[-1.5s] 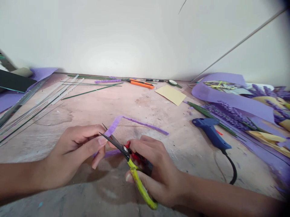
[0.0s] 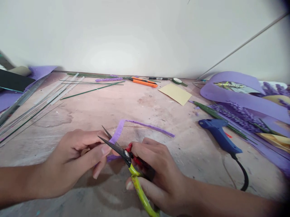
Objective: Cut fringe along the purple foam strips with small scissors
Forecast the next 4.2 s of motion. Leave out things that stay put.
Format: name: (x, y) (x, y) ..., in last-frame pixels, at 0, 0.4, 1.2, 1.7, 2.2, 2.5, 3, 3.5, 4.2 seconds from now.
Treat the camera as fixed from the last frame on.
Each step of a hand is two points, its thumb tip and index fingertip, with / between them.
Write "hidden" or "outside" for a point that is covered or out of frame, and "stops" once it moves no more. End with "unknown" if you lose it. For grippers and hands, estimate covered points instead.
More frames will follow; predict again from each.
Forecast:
left hand: (109, 144)/(102, 172) (109, 145)/(100, 174) (107, 143)/(104, 166) (107, 147)/(103, 175) (110, 148)/(103, 177) (109, 146)/(105, 170) (110, 146)/(106, 175) (111, 149)/(114, 168) (109, 148)/(103, 178)
right hand: (120, 177)/(138, 171) (121, 176)/(141, 174) (121, 179)/(136, 170) (120, 179)/(140, 174) (123, 175)/(144, 175) (119, 179)/(141, 174) (122, 181)/(141, 176) (124, 177)/(143, 176) (122, 182)/(140, 176)

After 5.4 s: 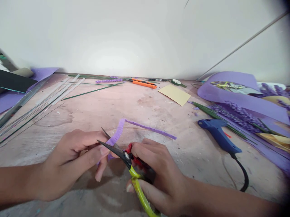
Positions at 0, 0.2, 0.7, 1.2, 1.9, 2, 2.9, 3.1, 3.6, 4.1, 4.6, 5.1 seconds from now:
left hand: (108, 148)/(109, 169) (109, 148)/(109, 171) (112, 149)/(118, 170) (109, 145)/(109, 167) (109, 148)/(108, 174) (109, 148)/(110, 172) unknown

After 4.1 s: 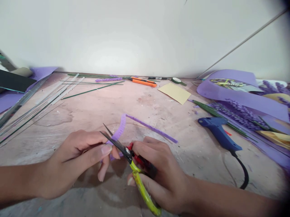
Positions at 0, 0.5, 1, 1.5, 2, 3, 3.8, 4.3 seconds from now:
left hand: (111, 147)/(112, 168) (112, 147)/(111, 173) (113, 150)/(117, 169) (109, 143)/(117, 160) (111, 148)/(115, 170) (108, 142)/(105, 171) (112, 148)/(119, 166) (107, 142)/(107, 166)
right hand: (122, 174)/(143, 172) (121, 180)/(142, 172) (124, 181)/(144, 174) (120, 178)/(143, 171) (122, 183)/(141, 174) (122, 178)/(145, 172) (124, 176)/(143, 173) (120, 177)/(143, 172)

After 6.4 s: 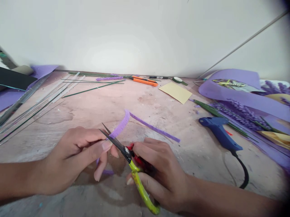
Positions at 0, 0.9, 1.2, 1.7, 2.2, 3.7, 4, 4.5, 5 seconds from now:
left hand: (109, 144)/(114, 163) (108, 138)/(101, 171) (108, 141)/(115, 158) (111, 144)/(113, 169) (109, 139)/(110, 162) (108, 139)/(101, 168) (111, 141)/(113, 160) (113, 145)/(111, 167) (110, 141)/(101, 171)
right hand: (125, 170)/(144, 170) (122, 169)/(138, 168) (123, 169)/(136, 168) (123, 171)/(141, 171) (122, 166)/(143, 167) (121, 173)/(139, 168) (122, 171)/(138, 168) (121, 173)/(144, 170) (120, 174)/(138, 169)

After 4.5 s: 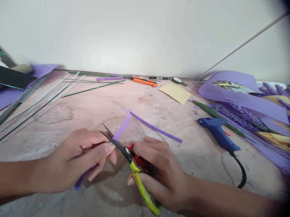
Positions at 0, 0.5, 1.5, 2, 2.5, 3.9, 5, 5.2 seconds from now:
narrow purple foam strip: (129, 116) (130, 113) (130, 114) (130, 112) (128, 114) (125, 111) stops
left hand: (114, 146)/(112, 167) (111, 141)/(102, 171) (115, 143)/(116, 162) (112, 143)/(107, 170) (114, 146)/(114, 165) (112, 142)/(111, 163) (113, 144)/(117, 163) (113, 143)/(120, 160)
right hand: (122, 173)/(145, 170) (121, 174)/(139, 169) (125, 173)/(146, 172) (121, 174)/(142, 170) (122, 176)/(144, 171) (123, 172)/(144, 170) (124, 175)/(140, 170) (123, 175)/(140, 171)

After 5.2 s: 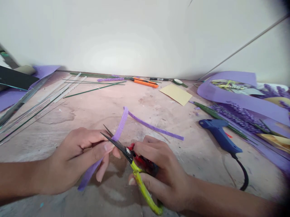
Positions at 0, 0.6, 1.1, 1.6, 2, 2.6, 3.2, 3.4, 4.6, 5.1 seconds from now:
scissors with yellow and red handles: (131, 160) (133, 160) (133, 163) (134, 166) (133, 161) (133, 161) (132, 159) (134, 157) (132, 157) (131, 159)
left hand: (114, 144)/(121, 160) (114, 145)/(112, 170) (114, 145)/(116, 167) (116, 149)/(120, 168) (116, 145)/(119, 165) (113, 145)/(118, 161) (115, 142)/(113, 162) (111, 137)/(105, 165) (113, 139)/(106, 167) (112, 141)/(114, 163)
right hand: (124, 176)/(142, 172) (126, 175)/(148, 174) (126, 176)/(145, 172) (128, 185)/(142, 174) (128, 179)/(147, 175) (126, 175)/(144, 172) (126, 171)/(147, 172) (125, 169)/(146, 171) (124, 169)/(145, 171) (123, 168)/(143, 170)

